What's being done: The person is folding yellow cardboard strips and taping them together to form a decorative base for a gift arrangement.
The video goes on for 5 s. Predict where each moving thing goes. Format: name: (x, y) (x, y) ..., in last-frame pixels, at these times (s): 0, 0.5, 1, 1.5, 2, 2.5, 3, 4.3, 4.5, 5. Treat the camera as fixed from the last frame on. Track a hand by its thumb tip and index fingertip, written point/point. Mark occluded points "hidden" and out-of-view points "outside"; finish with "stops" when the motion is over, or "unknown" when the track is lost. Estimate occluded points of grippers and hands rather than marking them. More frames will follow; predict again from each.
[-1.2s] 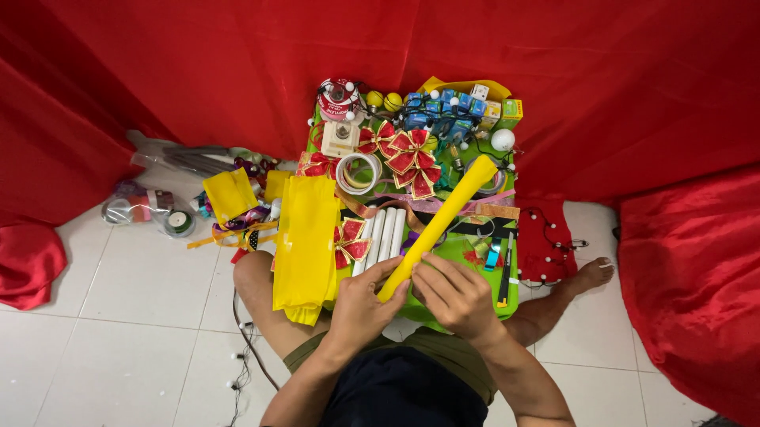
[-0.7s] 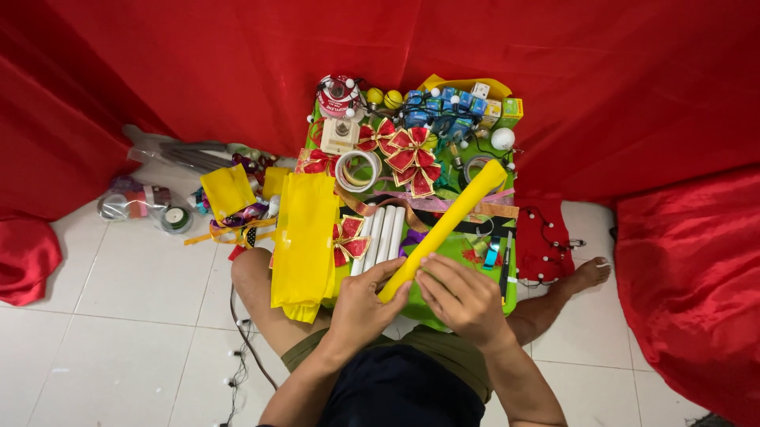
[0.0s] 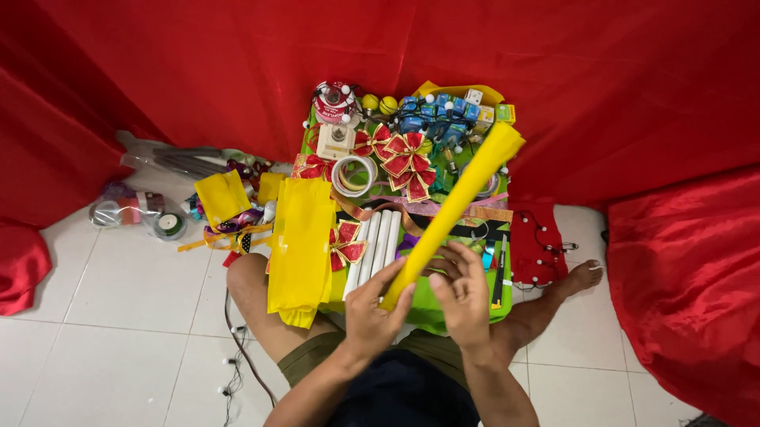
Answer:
rolled yellow tube: (448, 218) (438, 243) (392, 228) (389, 231) (392, 232) (391, 229) (409, 232) (411, 235) (411, 234) (393, 226)
left hand: (416, 288)/(402, 258) (423, 312)/(425, 280) (416, 306)/(401, 266) (418, 310)/(401, 274) (419, 310)/(399, 274) (417, 310)/(401, 271) (420, 317)/(406, 274) (417, 319)/(408, 276) (418, 317)/(408, 274) (416, 305)/(396, 270)
right hand: (434, 276)/(446, 245) (434, 242)/(423, 222) (420, 302)/(422, 290) (421, 295)/(424, 293) (422, 292)/(424, 293) (420, 297)/(423, 293) (423, 296)/(426, 291) (429, 296)/(427, 276) (422, 295)/(426, 277) (419, 297)/(432, 284)

